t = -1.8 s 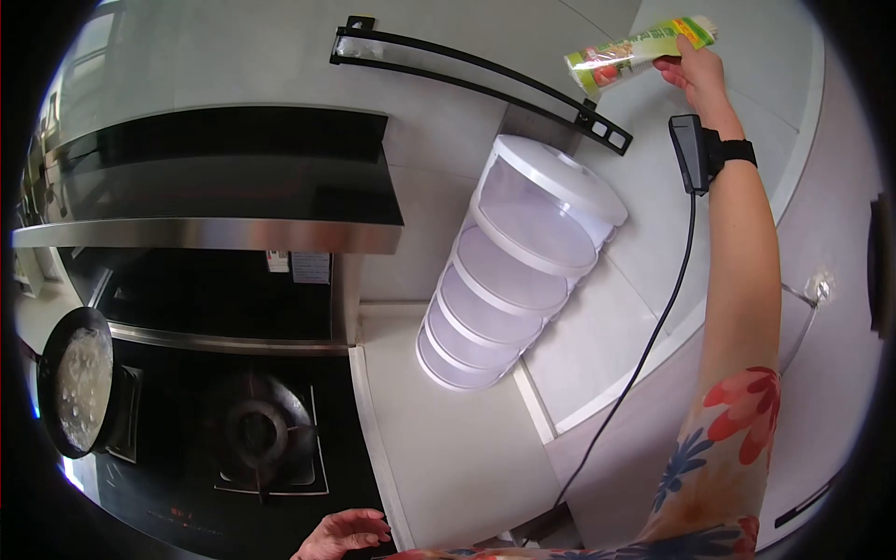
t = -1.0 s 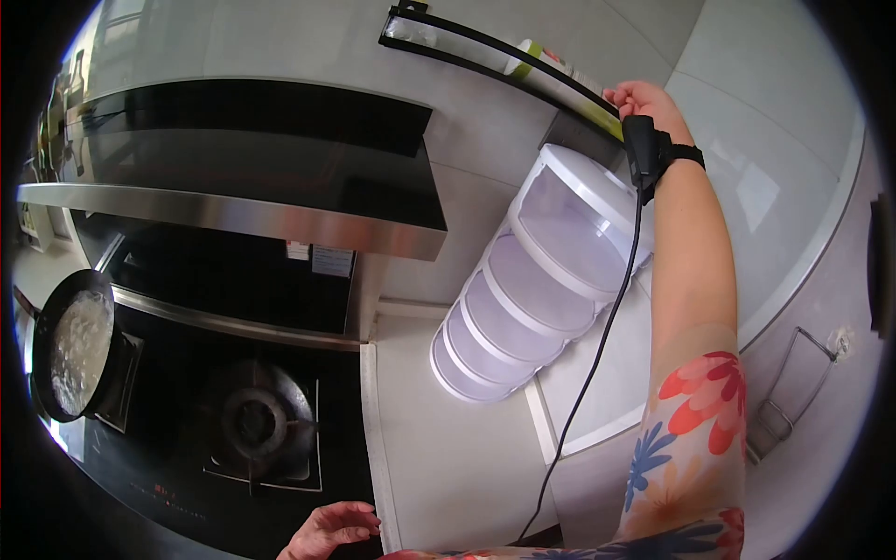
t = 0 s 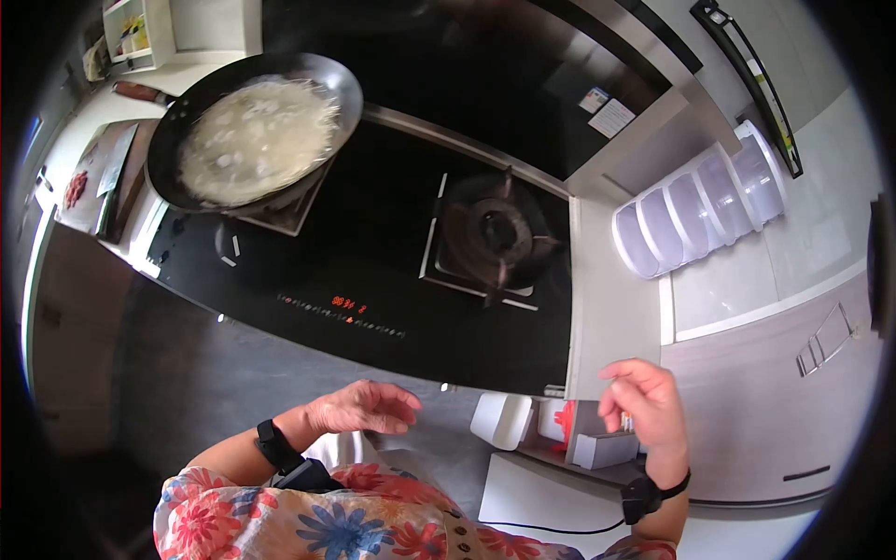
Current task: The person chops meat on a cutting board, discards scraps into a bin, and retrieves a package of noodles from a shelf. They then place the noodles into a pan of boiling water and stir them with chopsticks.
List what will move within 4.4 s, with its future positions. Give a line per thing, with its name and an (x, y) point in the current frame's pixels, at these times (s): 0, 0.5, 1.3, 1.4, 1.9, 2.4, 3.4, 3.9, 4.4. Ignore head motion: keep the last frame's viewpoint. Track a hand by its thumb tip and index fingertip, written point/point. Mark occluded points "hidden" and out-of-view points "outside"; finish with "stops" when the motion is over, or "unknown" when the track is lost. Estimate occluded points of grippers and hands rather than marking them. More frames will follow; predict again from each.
left hand: (403, 429)/(419, 410) (273, 487)/(291, 471) (43, 264)/(50, 251) (40, 240)/(46, 227) unknown
right hand: (615, 386)/(603, 378) (402, 515)/(391, 509) (81, 305)/(83, 307) (80, 285)/(82, 289) (74, 214)/(76, 217) (49, 189)/(52, 193) (58, 179)/(61, 185) (52, 178)/(61, 171) (35, 210)/(39, 211)

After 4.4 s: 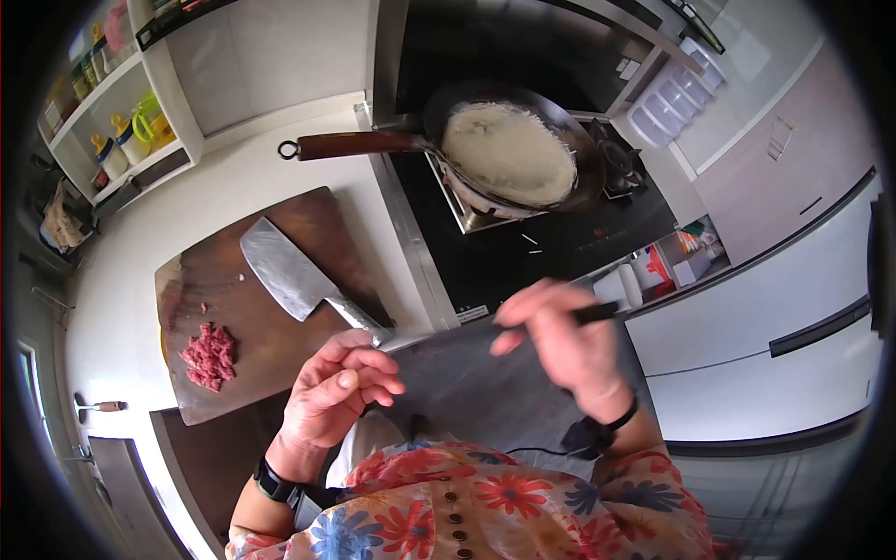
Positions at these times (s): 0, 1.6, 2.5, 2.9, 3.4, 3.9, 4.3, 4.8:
pair of long black chopsticks: (490, 326) (571, 102) (589, 129) (591, 116) (596, 129) (600, 132) (620, 144) (652, 155)
mass of white noodles: (508, 154) (499, 158) (507, 157) (509, 157) (490, 165) stops
left hand: (352, 372)/(368, 340) (483, 331)/(479, 324) (482, 330)/(480, 323) (481, 332)/(480, 325) (489, 328)/(486, 321) (486, 333)/(485, 327) (531, 280)/(530, 270) (532, 256)/(525, 256)
right hand: (537, 310)/(515, 315) (557, 94)/(552, 101) (593, 114)/(582, 120) (585, 112)/(577, 112) (592, 120)/(582, 123) (595, 121)/(587, 125) (620, 132)/(609, 134) (655, 147)/(642, 146)

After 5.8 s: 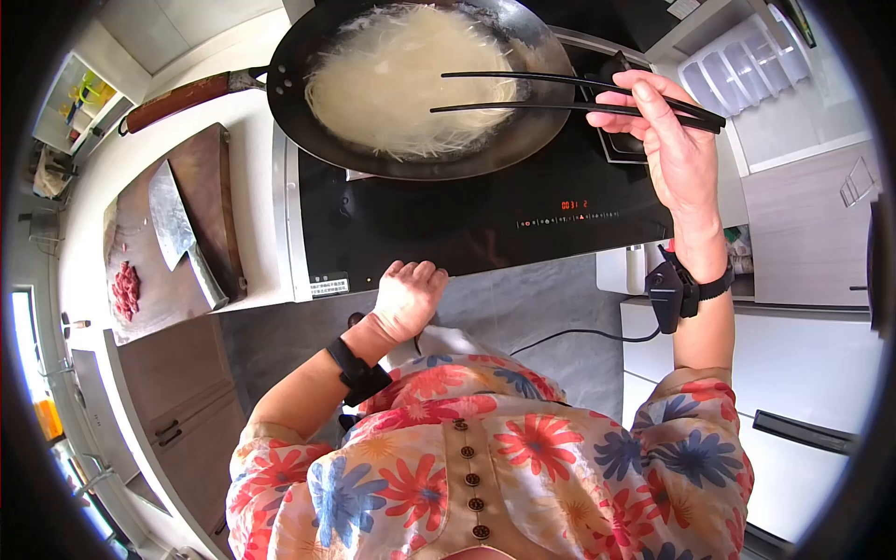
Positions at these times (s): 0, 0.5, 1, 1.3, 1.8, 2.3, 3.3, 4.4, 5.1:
pair of long black chopsticks: (580, 94) (592, 79) (531, 62) (512, 58) (504, 5) (488, 29) (456, 41) (474, 68) (525, 22)
steel cleaver: (176, 231) (176, 231) (176, 231) (176, 231) (176, 231) (176, 231) (176, 231) (170, 231) (159, 226)
left hand: (438, 285)/(438, 282) (432, 285)/(430, 283) (347, 101)/(349, 94) (316, 133)/(316, 127) (275, 314)/(273, 311) (286, 315)/(285, 312) (286, 320)/(285, 317) (231, 297)/(224, 292) (184, 303)/(172, 287)
right hand: (648, 86)/(619, 79) (646, 73)/(623, 66) (557, 42)/(535, 45) (533, 42)/(520, 40) outside (495, 17)/(484, 21) (482, 14)/(468, 18) (500, 53)/(483, 51) (538, 12)/(530, 11)

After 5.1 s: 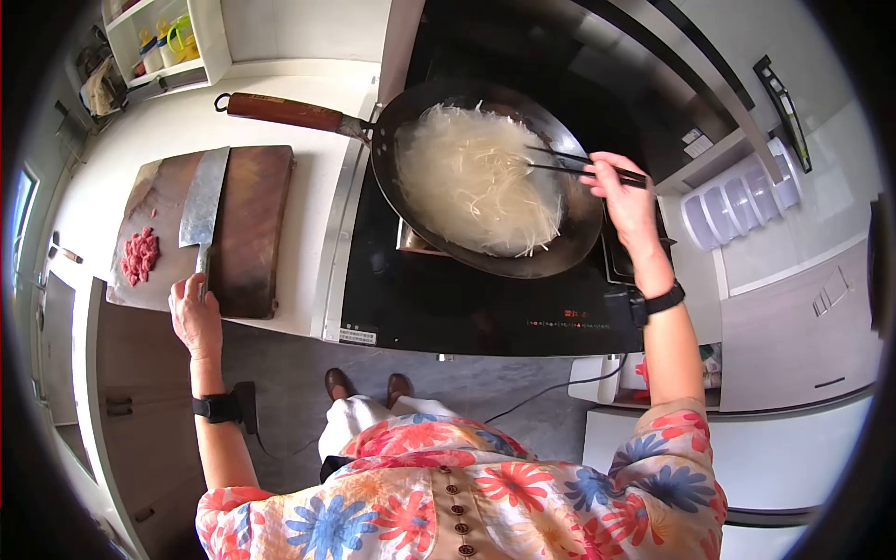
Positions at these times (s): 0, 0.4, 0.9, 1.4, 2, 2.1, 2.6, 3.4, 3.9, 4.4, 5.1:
pair of long black chopsticks: (585, 165) (598, 185) (564, 185) (543, 191) (571, 199) (558, 195) (572, 204) (712, 339) (729, 324) (704, 286) (698, 280)
left hand: (207, 298)/(202, 277) (243, 318)/(243, 305) (266, 322)/(268, 312) (247, 300)/(250, 292) (251, 295)/(254, 287) (253, 293)/(257, 286) (258, 291)/(262, 283) (437, 345)/(449, 342) (593, 347)/(605, 344) (701, 294)/(706, 289) (822, 164)/(821, 158)
right hand: (598, 161)/(590, 156) (628, 173)/(618, 170) (588, 175)/(576, 173) (564, 182)/(554, 177) (590, 191)/(580, 188) (581, 191)/(570, 186) (592, 202)/(584, 196) (737, 364)/(730, 350) (733, 329)/(730, 325) (697, 310)/(699, 298) (701, 304)/(700, 298)

